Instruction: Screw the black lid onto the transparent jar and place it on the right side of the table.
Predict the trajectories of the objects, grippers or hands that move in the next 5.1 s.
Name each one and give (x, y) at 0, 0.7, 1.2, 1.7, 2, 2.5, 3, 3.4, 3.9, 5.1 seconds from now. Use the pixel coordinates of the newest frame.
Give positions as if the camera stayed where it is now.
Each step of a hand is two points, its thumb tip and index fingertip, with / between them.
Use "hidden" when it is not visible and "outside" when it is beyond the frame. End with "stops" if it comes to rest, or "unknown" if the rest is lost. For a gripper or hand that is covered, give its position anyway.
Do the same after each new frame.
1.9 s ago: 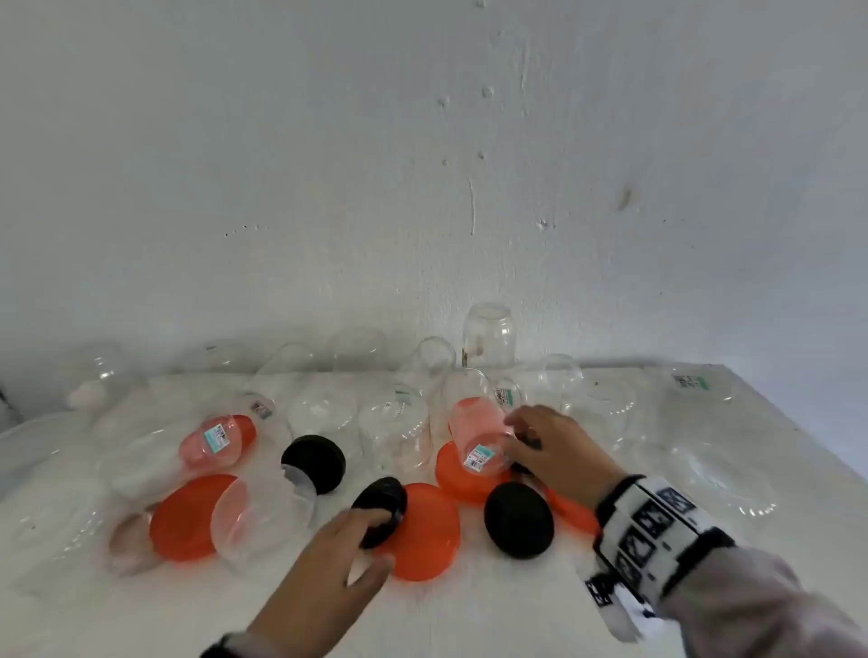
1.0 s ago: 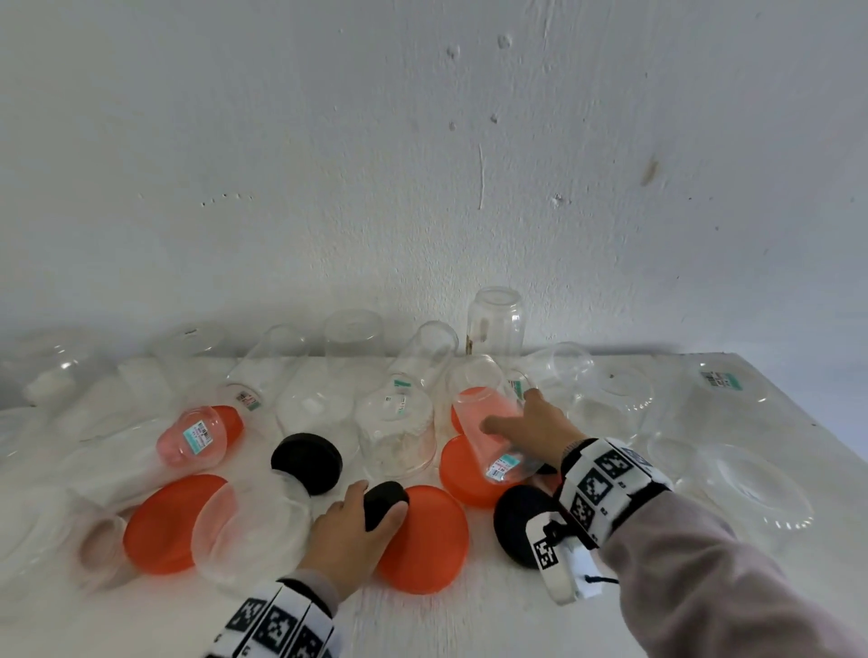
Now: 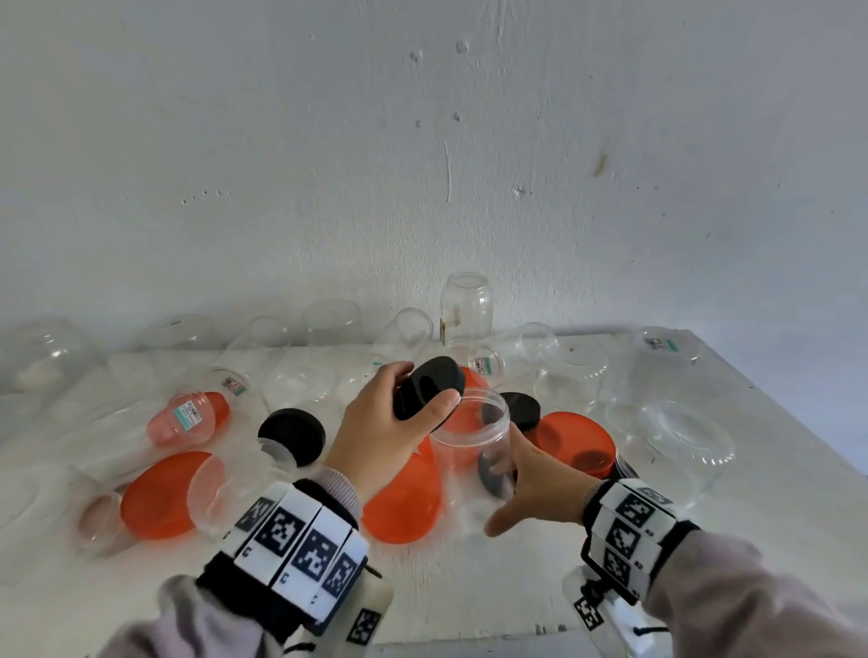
black lid: (429, 389) (497, 409) (503, 407) (493, 415) stops
transparent jar: (473, 461) (489, 474) stops
left hand: (453, 395)/(422, 354) (524, 435)/(491, 366) (531, 434)/(495, 358) (506, 480)/(474, 397) (504, 470)/(471, 404) (504, 472)/(470, 400) (504, 472)/(473, 404) stops
right hand: (479, 533)/(478, 425) (488, 498)/(485, 404) (488, 496)/(486, 405) (488, 447)/(472, 350) (472, 459)/(441, 389) (485, 462)/(443, 399) (463, 460)/(460, 414) (481, 461)/(445, 396) (453, 451)/(464, 399) (447, 442)/(480, 400)

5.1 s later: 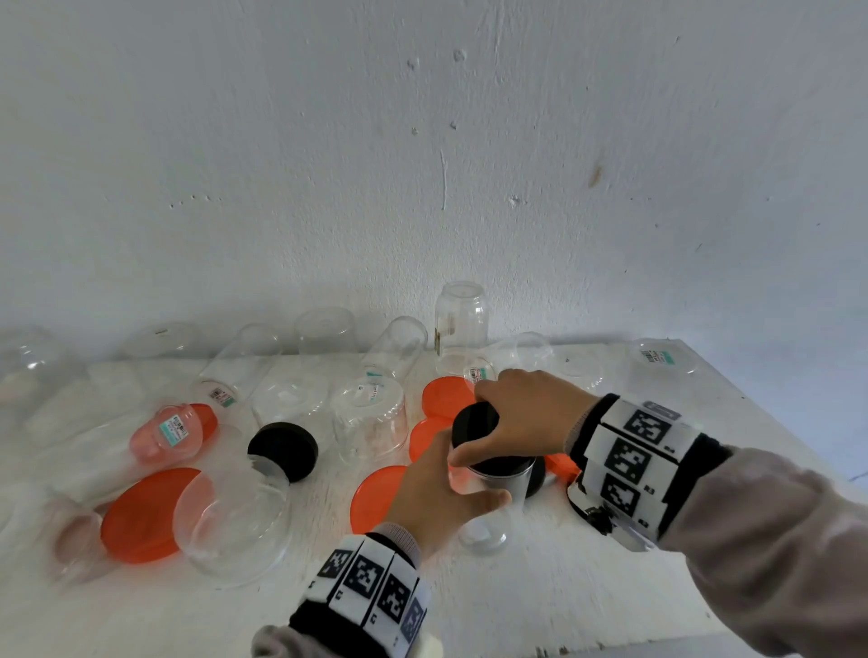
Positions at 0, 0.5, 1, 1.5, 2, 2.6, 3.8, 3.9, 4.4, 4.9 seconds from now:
right hand: (446, 461)/(480, 416) (458, 473)/(464, 416) (473, 481)/(449, 417) (485, 478)/(443, 411) (483, 482)/(441, 412) (477, 481)/(443, 410) (475, 477)/(446, 407) (460, 470)/(452, 409) (464, 469)/(450, 408) (473, 476)/(447, 402)

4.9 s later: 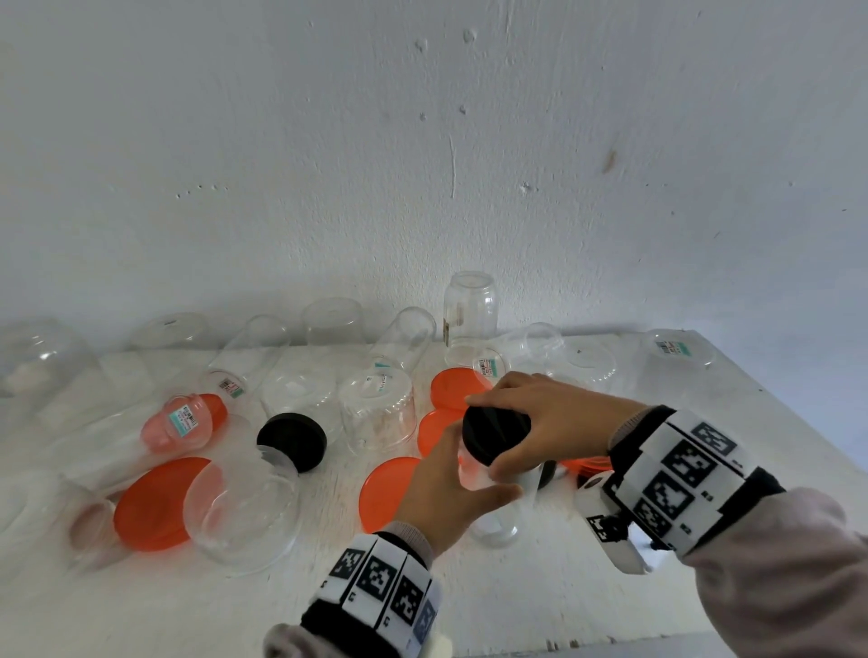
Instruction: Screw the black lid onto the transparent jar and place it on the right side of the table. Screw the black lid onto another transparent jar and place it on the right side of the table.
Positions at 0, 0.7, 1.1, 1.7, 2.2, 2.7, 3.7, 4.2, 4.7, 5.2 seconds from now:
black lid: (500, 436) (499, 435) (502, 436) (626, 356) (758, 283) (700, 321) (702, 312) stops
transparent jar: (498, 494) (498, 494) (498, 494) (574, 413) (721, 314) hidden hidden (688, 348) stops
black lid: (547, 472) (547, 472) (547, 472) (547, 472) (549, 433) (549, 426) (540, 408) (471, 362) (447, 362) (481, 369)
transparent jar: (666, 373) (666, 373) (666, 373) (666, 373) (666, 373) (666, 373) (667, 335) (609, 370) (499, 432) (496, 450)
left hand: (519, 487)/(484, 413) (519, 486)/(485, 416) (520, 489)/(484, 412) (523, 505)/(496, 433) (544, 475)/(516, 416) (542, 481)/(516, 418) (534, 443)/(506, 406) (469, 358)/(446, 346) (451, 353)/(433, 344) (490, 372)/(468, 354)
right hand: (482, 468)/(456, 393) (470, 462)/(469, 399) (484, 466)/(461, 395) (614, 367)/(586, 324) (732, 299)/(771, 265) (684, 329)/(710, 313) (663, 354)/(665, 287) (619, 375)/(657, 350) (518, 484)/(522, 446) (505, 522)/(513, 444)

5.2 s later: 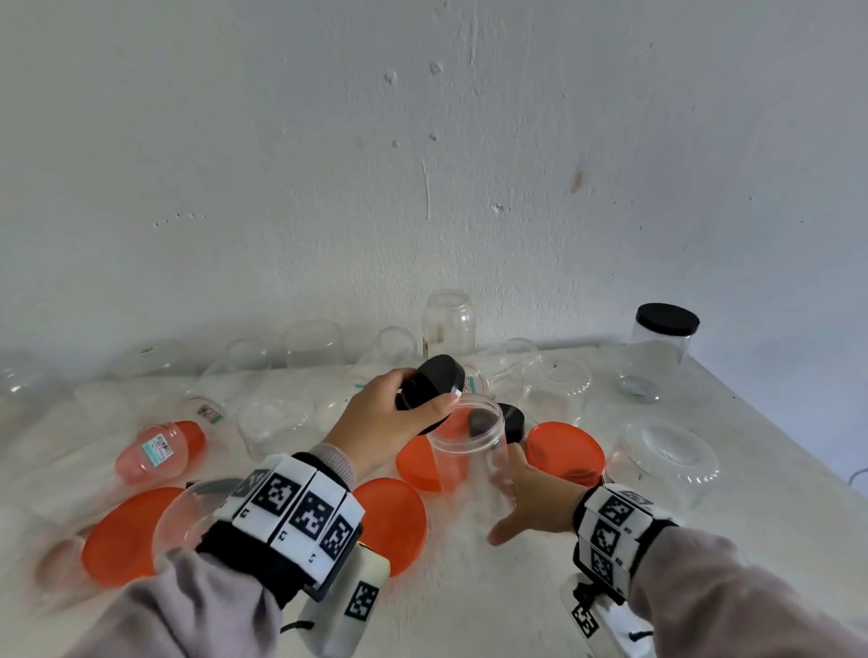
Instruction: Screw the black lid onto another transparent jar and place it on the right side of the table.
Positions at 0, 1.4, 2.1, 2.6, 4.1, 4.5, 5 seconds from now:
black lid: (430, 392) (486, 430) (482, 437) stops
transparent jar: (472, 468) (484, 492) (481, 496) stops
left hand: (457, 391)/(437, 374) (507, 493)/(464, 410) (508, 490)/(469, 420) (507, 490)/(471, 422) (509, 499)/(476, 426) stops
right hand: (483, 541)/(491, 461) (489, 467)/(470, 369) (477, 478)/(439, 412) (446, 469)/(468, 422) (462, 480)/(456, 422) stops

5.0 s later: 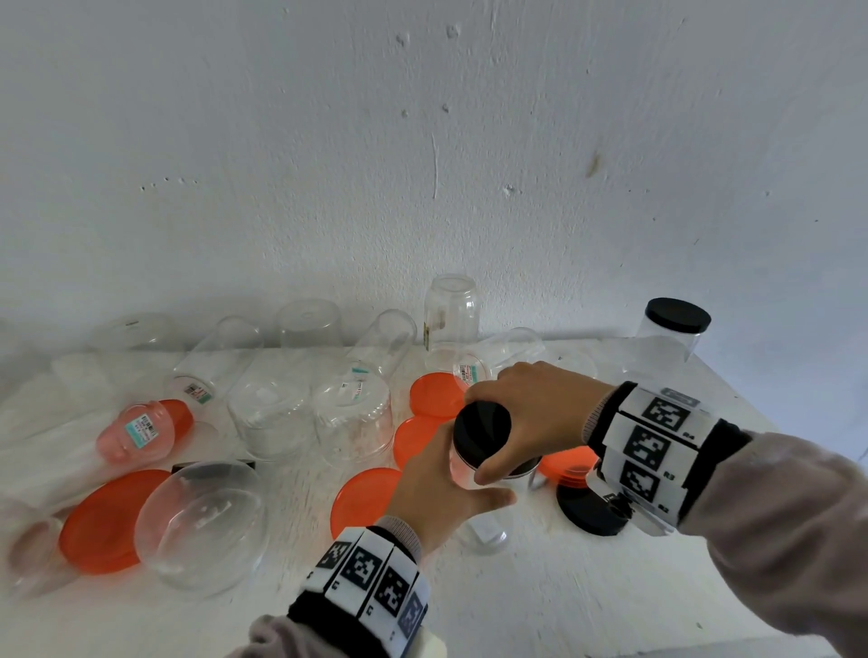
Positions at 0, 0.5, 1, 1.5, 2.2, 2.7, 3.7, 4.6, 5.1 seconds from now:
right hand: (465, 474)/(461, 415) (471, 476)/(459, 410) (476, 476)/(452, 410) (501, 478)/(445, 413) (517, 472)/(443, 409) (505, 477)/(443, 405) (502, 476)/(442, 406) (466, 470)/(472, 410) (468, 473)/(478, 416)

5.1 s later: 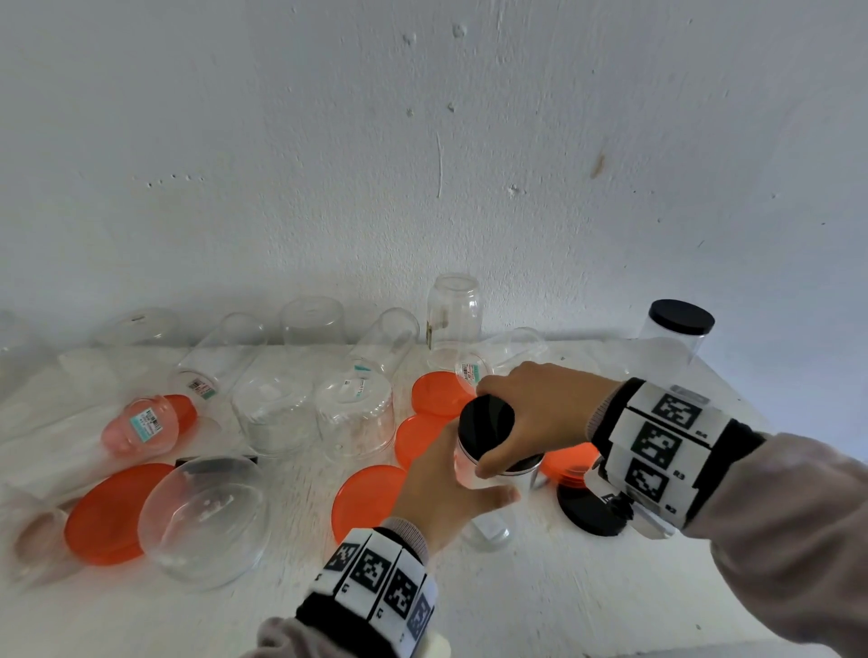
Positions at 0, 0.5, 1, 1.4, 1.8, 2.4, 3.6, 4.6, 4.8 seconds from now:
right hand: (469, 471)/(480, 415) (475, 469)/(473, 409) (481, 469)/(464, 408) (488, 470)/(455, 390) (474, 469)/(463, 394) (492, 481)/(447, 401) (463, 462)/(466, 409) (465, 470)/(465, 405) (476, 473)/(455, 408)

